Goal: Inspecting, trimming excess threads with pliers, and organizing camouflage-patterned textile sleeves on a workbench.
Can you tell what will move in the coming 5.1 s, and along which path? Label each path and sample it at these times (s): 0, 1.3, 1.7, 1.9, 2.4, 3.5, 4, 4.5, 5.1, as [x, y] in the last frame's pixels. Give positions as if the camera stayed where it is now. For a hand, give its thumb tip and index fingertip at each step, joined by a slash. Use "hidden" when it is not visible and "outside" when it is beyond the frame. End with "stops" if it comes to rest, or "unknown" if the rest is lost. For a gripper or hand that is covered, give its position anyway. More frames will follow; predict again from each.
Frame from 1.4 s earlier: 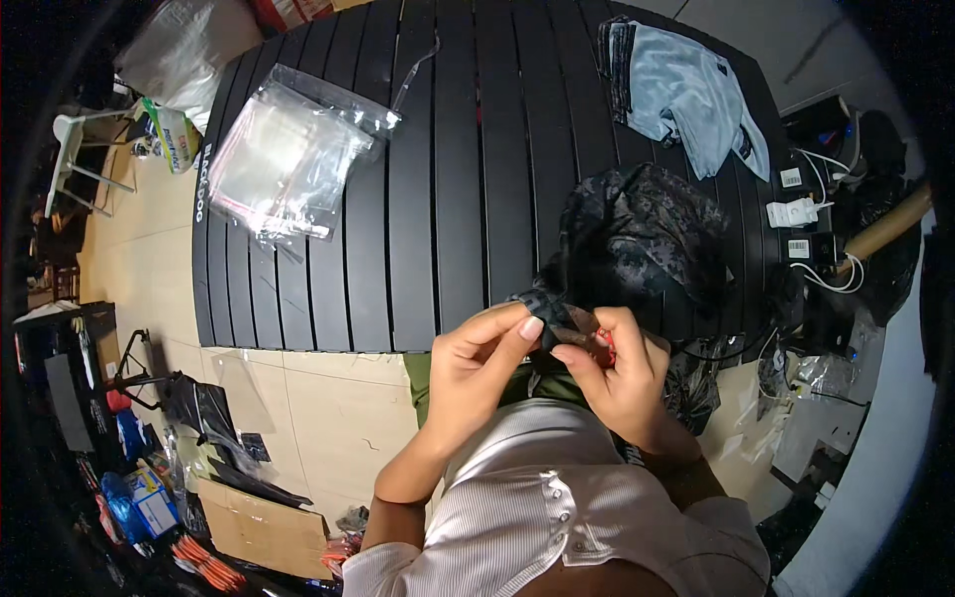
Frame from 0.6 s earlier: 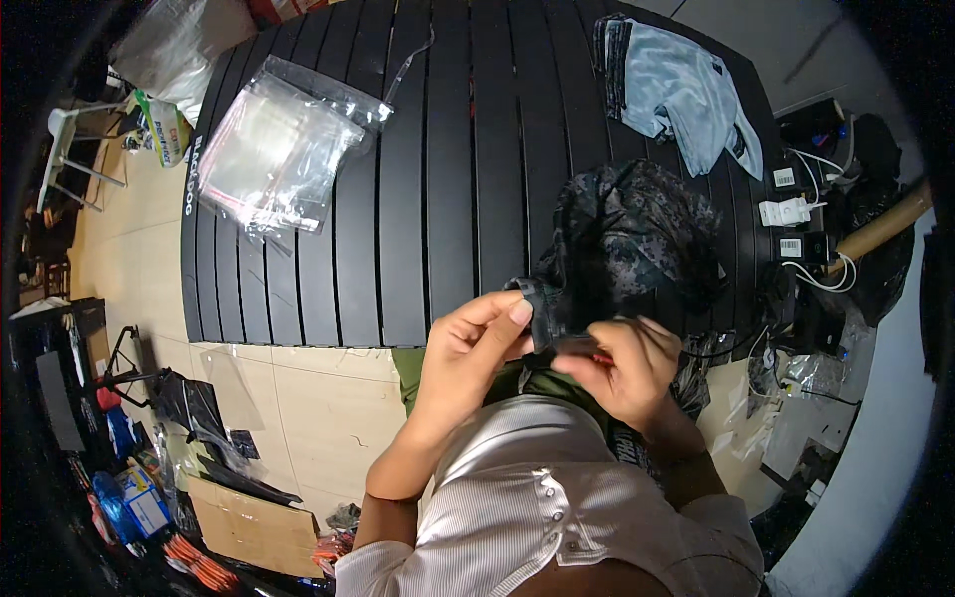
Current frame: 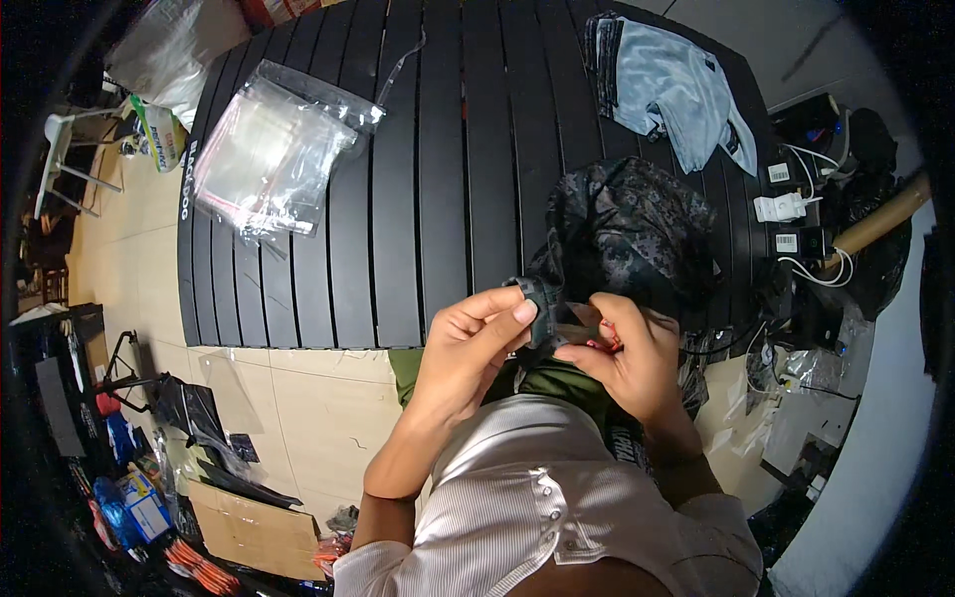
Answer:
red-handled thread snips: [594, 331] [573, 355] [597, 322] [590, 322] [587, 322] [598, 332] [587, 322] [593, 320] [581, 320]
left hand: [523, 313]/[533, 298] [521, 294]/[532, 295] [524, 309]/[525, 293] [527, 320]/[527, 284] [517, 320]/[522, 275] [522, 318]/[524, 264] [521, 318]/[523, 262] [513, 310]/[513, 256] [523, 318]/[514, 254]
right hand: [554, 355]/[589, 306] [526, 365]/[572, 329] [561, 344]/[597, 319] [557, 345]/[594, 316] [566, 352]/[604, 319] [562, 362]/[608, 333] [546, 350]/[597, 327] [553, 340]/[605, 324] [544, 345]/[589, 322]

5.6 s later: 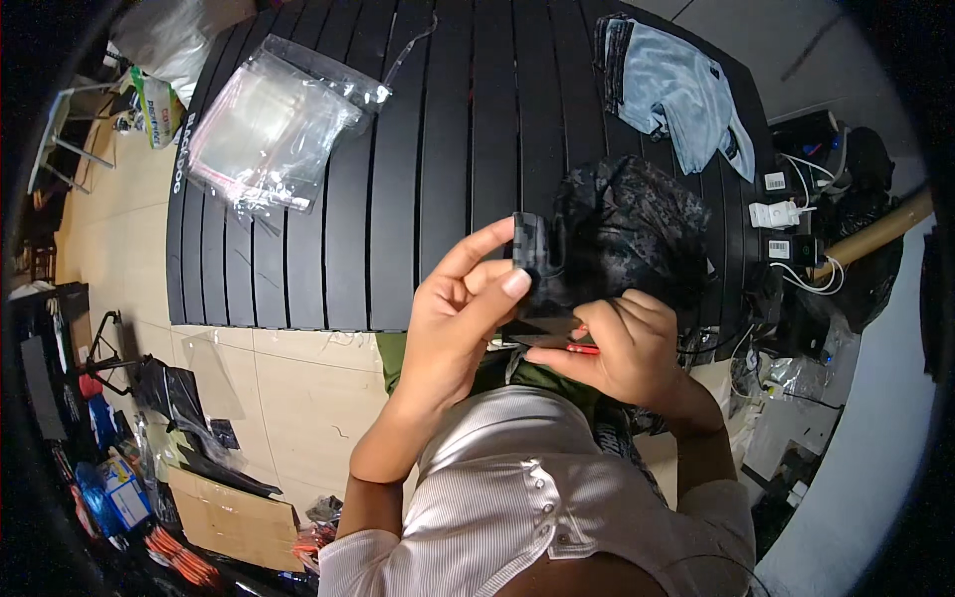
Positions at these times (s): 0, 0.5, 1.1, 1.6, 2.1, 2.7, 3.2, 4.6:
camouflage fabric sleeve with red patch: [624, 233] [626, 228] [625, 222] [624, 228] [618, 235] [584, 239] [564, 189] [528, 254]
red-handled thread snips: [567, 334] [607, 298] [594, 296] [605, 307] [658, 276] [727, 248] [741, 270] [741, 270]
left hand: [515, 278]/[512, 224] [534, 297]/[521, 230] [541, 314]/[526, 232] [553, 325]/[534, 227] [544, 323]/[531, 229] [385, 251]/[379, 219] [245, 140]/[239, 101] [368, 190]/[385, 141]
right hand: [541, 352]/[586, 328] [556, 330]/[610, 304] [569, 322]/[612, 301] [578, 337]/[617, 312] [623, 288]/[654, 272] [709, 229]/[724, 233] [780, 174]/[779, 169] [644, 341]/[635, 294]

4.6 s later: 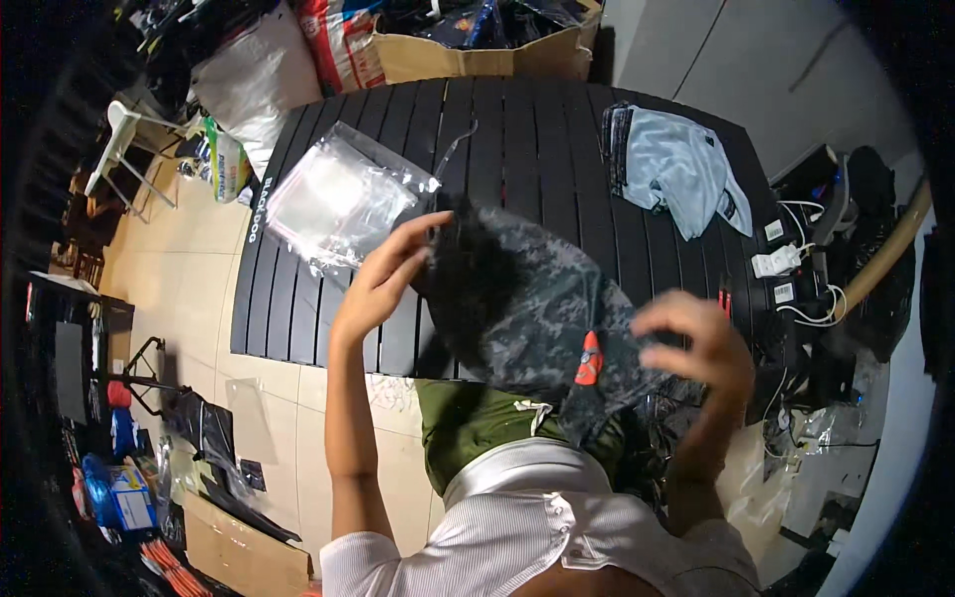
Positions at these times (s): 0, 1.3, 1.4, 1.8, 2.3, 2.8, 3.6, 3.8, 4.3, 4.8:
camouflage fabric sleeve with red patch: [545, 310] [653, 290] [600, 306] [556, 291] [563, 288] [569, 240] [563, 234] [563, 232] [592, 165] [566, 304]
left hand: [424, 258]/[437, 221] [429, 353]/[435, 327] [386, 309]/[387, 305] [404, 249]/[397, 254] [383, 228]/[386, 240] [287, 211]/[305, 198] [273, 208]/[279, 203] [288, 201]/[287, 200] [295, 151]/[282, 134] [378, 329]/[373, 325]
right hand: [642, 376]/[632, 337] [849, 147]/[830, 140] [787, 174]/[768, 173] [698, 241]/[692, 254] [708, 245]/[696, 252] [776, 240]/[763, 217] [770, 241]/[765, 232] [767, 237]/[768, 232] [800, 205]/[806, 190] [737, 339]/[743, 332]

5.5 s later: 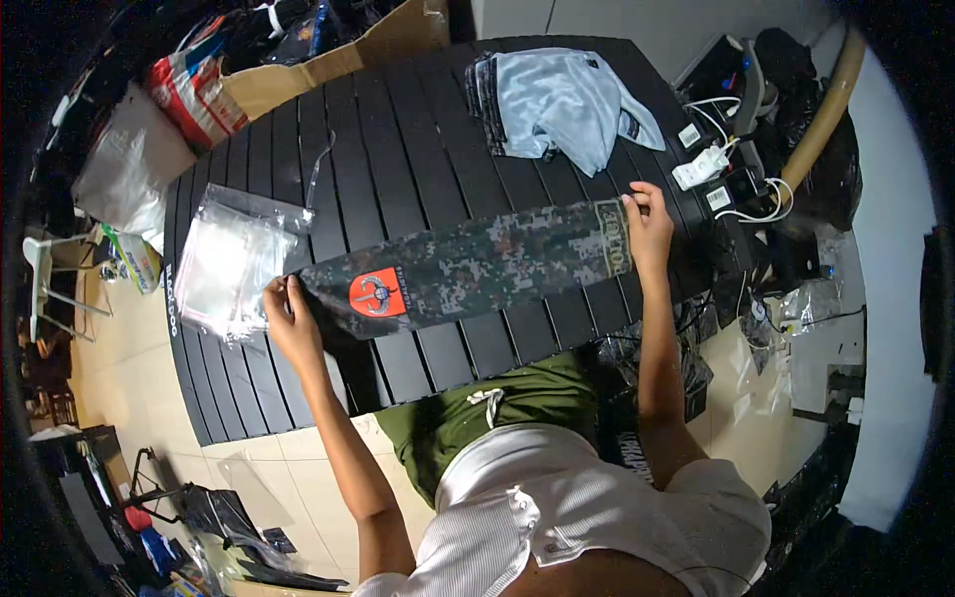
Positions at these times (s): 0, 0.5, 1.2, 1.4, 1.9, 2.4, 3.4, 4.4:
camouflage fabric sleeve with red patch: [477, 269] [481, 263] [483, 263] [483, 262] [477, 255] [480, 253] [470, 249] [548, 172]
left hand: [292, 280]/[289, 283] [303, 270]/[296, 277] [325, 272]/[316, 263] [321, 281]/[313, 274] [316, 271]/[313, 254] [336, 278]/[329, 254] [343, 283]/[329, 253] [485, 168]/[512, 153]
right hand: [626, 199]/[633, 189] [623, 195]/[630, 189] [608, 204]/[605, 190] [618, 203]/[617, 194] [612, 187]/[607, 175] [603, 193]/[601, 176] [611, 189]/[619, 177] [533, 273]/[469, 293]

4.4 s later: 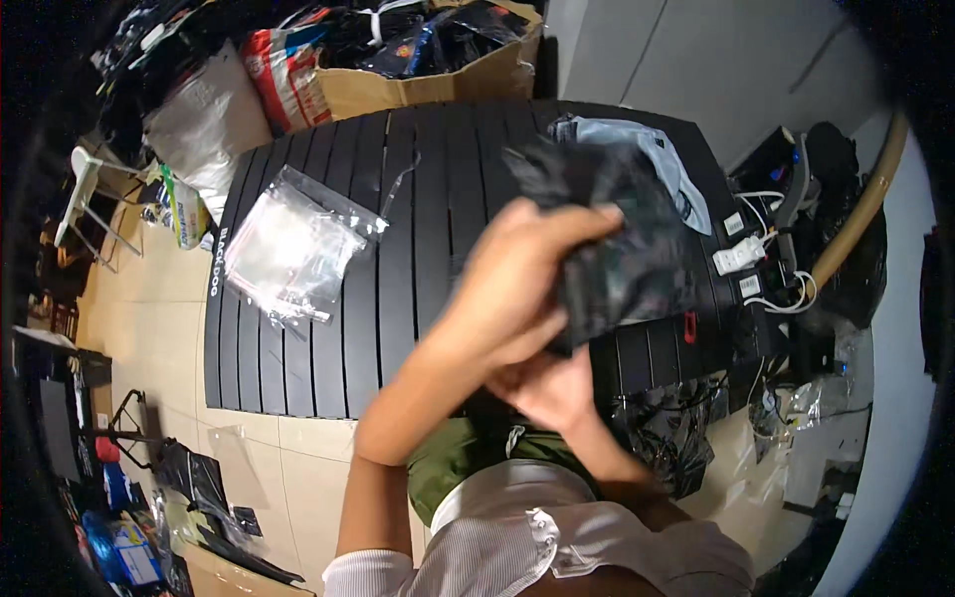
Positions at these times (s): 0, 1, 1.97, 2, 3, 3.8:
camouflage fabric sleeve with red patch: [619, 239] [500, 325] [496, 336] [498, 335] [490, 338] [488, 334]
left hand: [588, 226]/[607, 219] [360, 323]/[361, 321] [341, 344]/[332, 331] [340, 345]/[327, 327] [327, 342]/[326, 345] [342, 348]/[326, 329]
right hand: [580, 324]/[523, 330] [652, 295]/[645, 270] [642, 288]/[642, 261] [641, 289]/[642, 262] [641, 277]/[642, 264] [624, 273]/[627, 254]

